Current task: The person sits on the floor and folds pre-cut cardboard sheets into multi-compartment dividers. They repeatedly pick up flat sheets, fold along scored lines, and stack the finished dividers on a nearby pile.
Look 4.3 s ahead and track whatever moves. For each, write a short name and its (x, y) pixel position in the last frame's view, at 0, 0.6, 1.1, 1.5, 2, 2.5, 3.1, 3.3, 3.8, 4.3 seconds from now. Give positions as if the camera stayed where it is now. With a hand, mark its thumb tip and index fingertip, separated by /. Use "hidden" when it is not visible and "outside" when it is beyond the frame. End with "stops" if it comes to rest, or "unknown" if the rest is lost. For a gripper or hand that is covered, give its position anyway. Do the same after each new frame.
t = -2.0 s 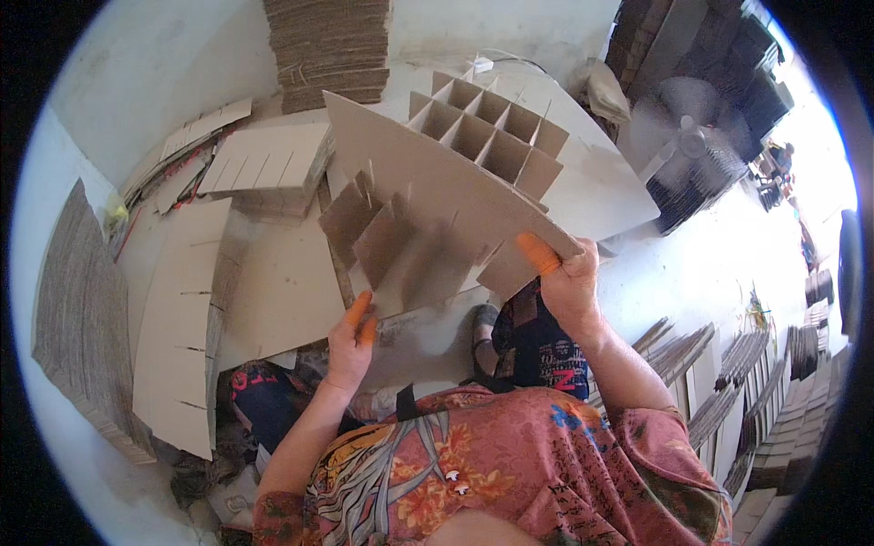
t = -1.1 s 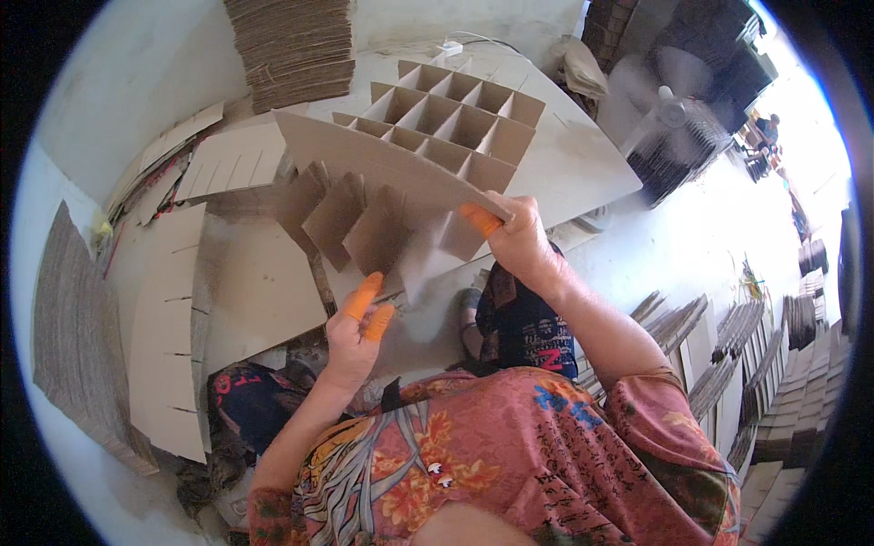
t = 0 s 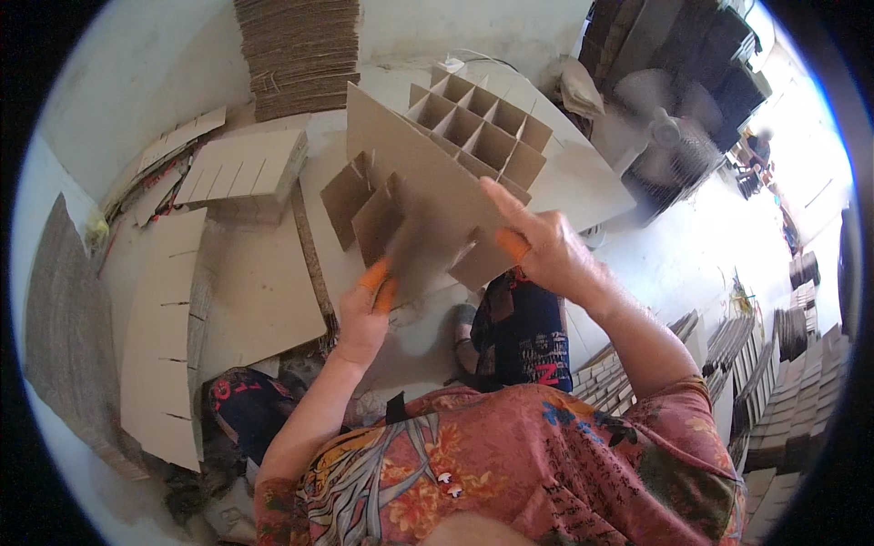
cardboard grid divider: (444, 171) (442, 177) (446, 178) (458, 166) (760, 232) (651, 367) (647, 364) (673, 366) (657, 351) hidden
short slotted cardboard sheet: (423, 188) (420, 204) (426, 213) hidden hidden hidden hidden hidden hidden hidden
short slotted cardboard sheet: (243, 167) (243, 167) (243, 167) (243, 167) (243, 167) (243, 167) (256, 156) (249, 163) (233, 159) (420, 262)
left hand: (393, 284)/(386, 260) (352, 253)/(325, 230) (358, 260)/(341, 230) (479, 326)/(479, 284) (424, 355)/(430, 344) (375, 315)/(378, 303) (268, 186)/(266, 180) (253, 198)/(254, 187) (243, 178)/(244, 169) (411, 343)/(425, 315)
right hand: (502, 239)/(487, 179) (492, 244)/(466, 198) (529, 165)/(547, 151) (489, 240)/(491, 212) (719, 307)/(739, 280) (646, 393)/(651, 391) (649, 384)/(655, 388) (667, 384)/(667, 390) (632, 379)/(643, 382) (499, 281)/(483, 277)

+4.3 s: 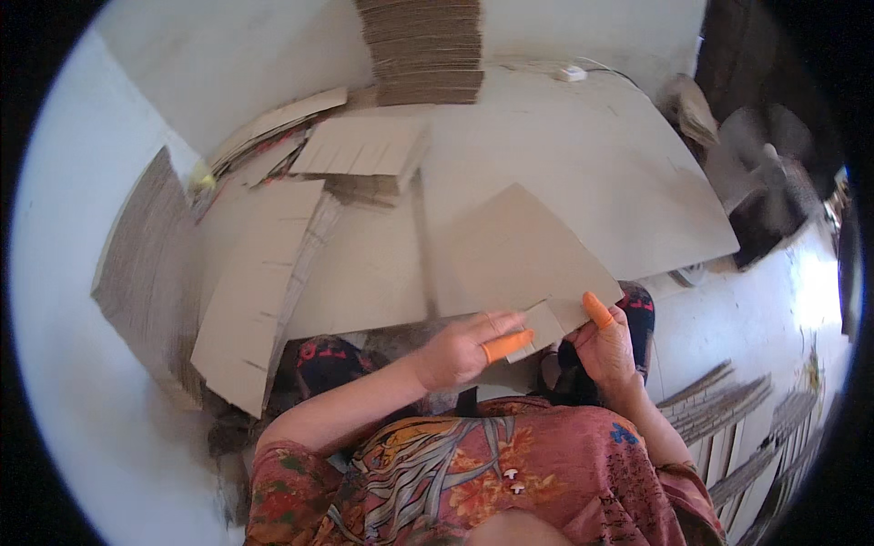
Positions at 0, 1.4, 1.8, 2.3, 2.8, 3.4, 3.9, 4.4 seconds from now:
short slotted cardboard sheet: (522, 266) (467, 245) (466, 237) (456, 234) (461, 220) (473, 250) (472, 245) (443, 228)
long slotted cardboard strip: (257, 284) (445, 359) (420, 377) (425, 396) (442, 389) (440, 387) (439, 397) (436, 403)
long slotted cardboard strip: hidden (261, 276) (254, 278) (284, 285) (410, 388) (419, 369) (408, 392) (399, 418)
long slotted cardboard strip: hidden hidden hidden hidden (289, 276) (282, 280) (267, 274) (349, 350)
left hand: (497, 342)/(517, 318) (484, 290)/(473, 268) (294, 251)/(278, 246) (309, 228)/(294, 239) (458, 278)/(450, 287) (369, 263)/(350, 235) (282, 247)/(273, 250) (402, 252)/(394, 257)
right hand: (593, 299)/(579, 292) (533, 287)/(540, 279) (506, 259)/(512, 238) (530, 277)/(509, 239) (539, 277)/(519, 226) (520, 275)/(500, 235) (531, 287)/(509, 244) (533, 290)/(505, 243)

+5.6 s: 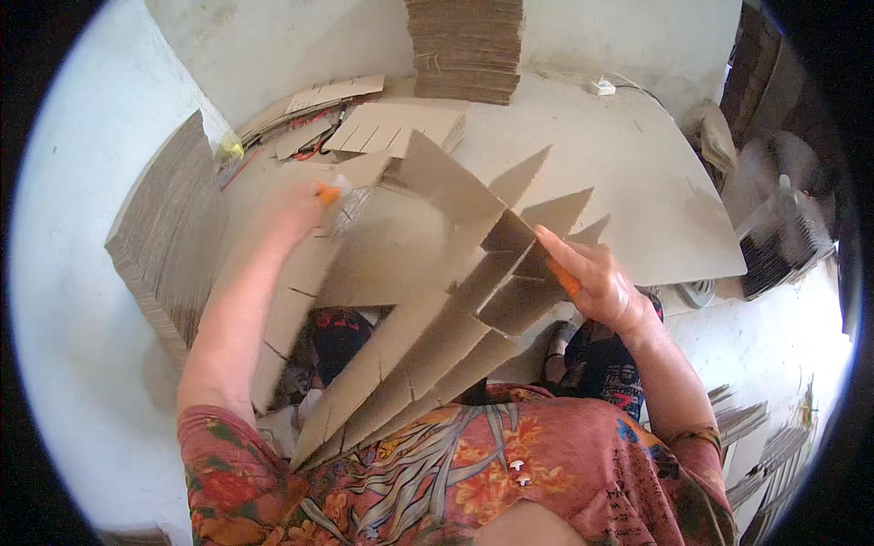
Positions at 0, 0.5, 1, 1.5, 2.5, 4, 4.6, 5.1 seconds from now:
short slotted cardboard sheet: (481, 212) (499, 222) (543, 187) (545, 192) (540, 198) (567, 190) (553, 193) (568, 181)
long slotted cardboard strip: (457, 371) (470, 356) (514, 298) (525, 299) (522, 294) (535, 290) (538, 293) (554, 267)
long slotted cardboard strip: (430, 348) (457, 328) (502, 279) (503, 278) (505, 277) (520, 269) (520, 264) (535, 245)
long slotted cardboard strip: (396, 328) (434, 305) (480, 264) (493, 247) (484, 246) (501, 243) (494, 232) (517, 221)
long slotted cardboard strip: (307, 259) (380, 301) (451, 247) (453, 255) (444, 252) (472, 235) (459, 215) (507, 207)
left hand: (329, 197)/(324, 204) (435, 191)/(434, 200) (412, 165)/(406, 148) (501, 186)/(494, 190) (463, 194)/(457, 181) (510, 166)/(503, 167) (498, 170)/(489, 179) (405, 170)/(404, 147)
right hand: (560, 272)/(536, 229) (562, 249)/(544, 214) (583, 195)/(567, 170) (595, 212)/(580, 181) (593, 205)/(577, 176) (601, 196)/(588, 172) (599, 199)/(582, 177) (602, 177)/(585, 157)

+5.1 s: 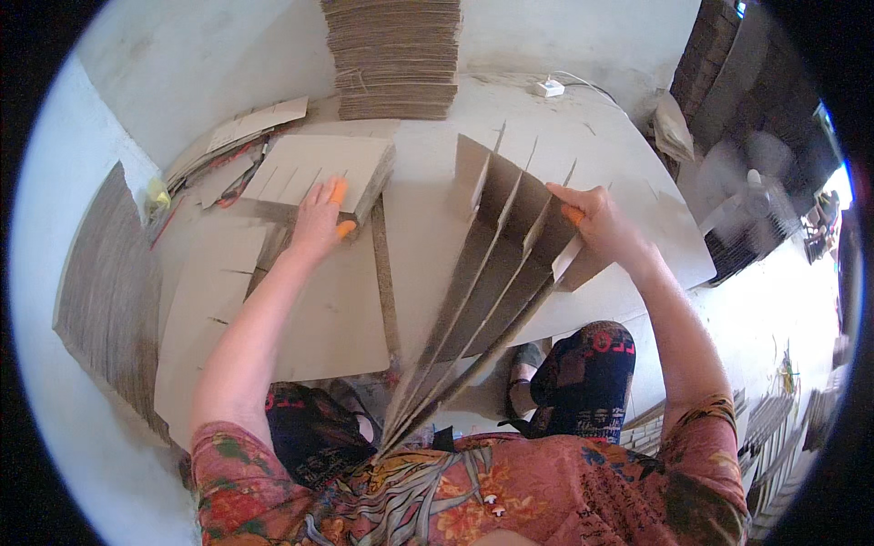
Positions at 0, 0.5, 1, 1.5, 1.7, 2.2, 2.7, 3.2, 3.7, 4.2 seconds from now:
short slotted cardboard sheet: (523, 207) (562, 193) stops
long slotted cardboard strip: (489, 307) (509, 298) stops
long slotted cardboard strip: (467, 287) (494, 288) (494, 288) (494, 288) (494, 288) (494, 288) (494, 288) (470, 304) (454, 309) (449, 308)
long slotted cardboard strip: (453, 266) (477, 266) (477, 266) (439, 257) (432, 269) (491, 288) stops
short slotted cardboard sheet: (317, 171) (310, 156) (641, 153) (649, 169) (605, 205) (579, 218) (550, 225) (596, 240) (600, 245) (607, 252)
left hand: (340, 212)/(336, 187) (332, 178)/(335, 167) (478, 291)/(468, 249) (369, 289)/(370, 280) (357, 291)/(361, 275) (443, 295)/(452, 263) (528, 314)/(529, 302) (526, 276)/(524, 251) (517, 254)/(509, 229) (537, 266)/(523, 249)
right hand: (565, 211)/(545, 188) (580, 182)/(582, 155) (676, 220)/(669, 199) (671, 228)/(670, 211) (638, 239)/(635, 222) (605, 255)/(602, 244) (584, 260)/(581, 251) (626, 286)/(642, 235) (630, 295)/(628, 248) (639, 295)/(636, 243)

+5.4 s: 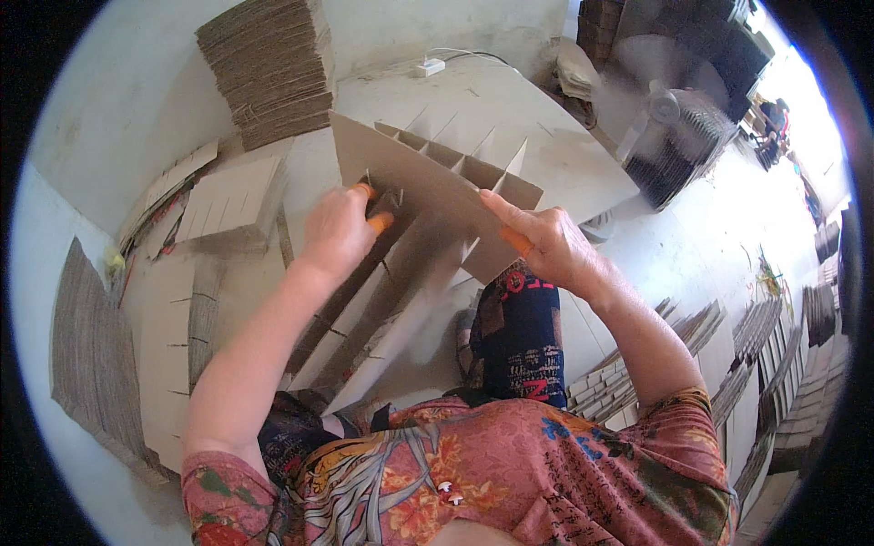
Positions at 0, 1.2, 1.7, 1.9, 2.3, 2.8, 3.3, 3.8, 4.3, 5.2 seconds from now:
short slotted cardboard sheet: (459, 165) (444, 168) (396, 148) (394, 141) stops
long slotted cardboard strip: (421, 303) (415, 302) (407, 288) (415, 265) (397, 265) stops
long slotted cardboard strip: (382, 287) (361, 293) (357, 272) (365, 258) (352, 259) stops
long slotted cardboard strip: (348, 289) (321, 279) (314, 263) (321, 251) stops
long slotted cardboard strip: hidden (292, 265) (284, 252) (287, 249) (288, 237) stops
short slotted cardboard sheet: (426, 191) (405, 202) (370, 197) (369, 189) (377, 170) stops
short slotted cardboard sheet: (229, 201) (229, 201) (229, 201) (229, 201) (231, 199) (239, 185) (387, 288) (444, 135) (343, 141) (357, 201)
left hand: (380, 216)/(367, 201) (323, 211)/(315, 212) (276, 208)/(273, 206) (253, 233)/(241, 211) (250, 227)/(248, 217) (212, 250)/(213, 224) (378, 399)/(396, 375) (304, 384)/(295, 366) (356, 386)/(355, 379) (361, 388)/(362, 382)
right hand: (508, 234)/(485, 190) (497, 240)/(463, 200) (455, 212)/(417, 188) (454, 199)/(419, 170) (473, 223)/(482, 186) (474, 285)/(476, 271) (455, 314)/(437, 318) (557, 214)/(548, 200) (451, 179)/(439, 173) (432, 219)/(448, 227)

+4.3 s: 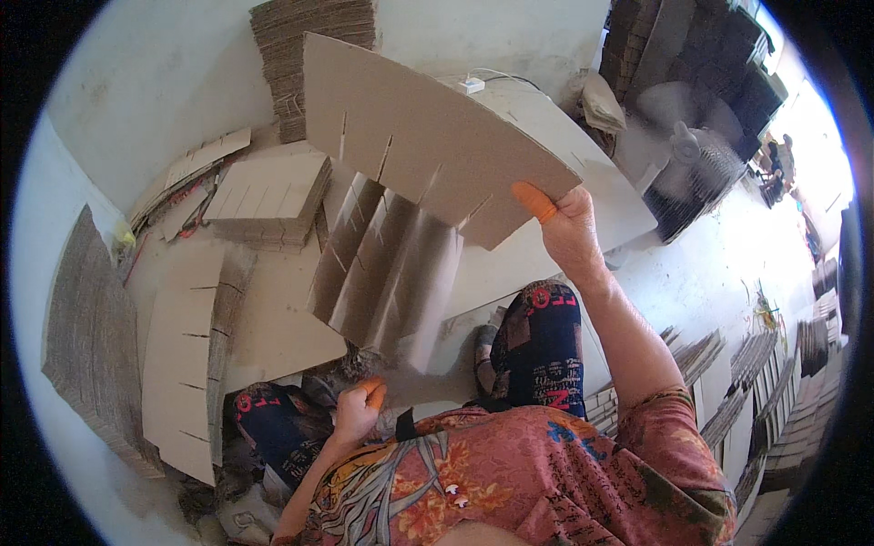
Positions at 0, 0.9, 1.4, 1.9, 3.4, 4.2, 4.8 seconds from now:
short slotted cardboard sheet: (449, 146) (449, 146) (449, 146) (467, 149) (472, 145) (481, 146) (479, 133)
long slotted cardboard strip: (434, 287) (434, 287) (434, 287) (479, 275) (471, 264) (461, 263) (469, 248)
long slotted cardboard strip: (396, 277) (396, 277) (396, 277) (435, 270) (428, 242) stops
long slotted cardboard strip: (362, 262) (362, 262) (362, 262) (390, 260) (389, 229) (386, 222) (382, 225)
long slotted cardboard strip: (336, 250) (336, 250) (336, 250) (353, 252) (352, 219) (353, 206) (348, 217)
short slotted cardboard sheet: (434, 178) (434, 178) (434, 178) (452, 185) (453, 182) (455, 183) (457, 165)
short slotted cardboard sheet: (430, 143) (419, 204) (421, 203) (426, 228) (429, 221) (435, 218) (431, 203)
left hand: (383, 390)/(380, 382) (387, 392)/(386, 386) (294, 336)/(290, 317) (318, 289)/(308, 277) (308, 323)/(308, 316) (309, 320)/(310, 312) (286, 226)/(285, 200)
right hand: (521, 195)/(511, 188) (485, 231)/(498, 241) (497, 234)/(473, 185) (502, 243)/(472, 205) (487, 264)/(486, 255) (479, 268)/(480, 258) (491, 245)/(492, 238)

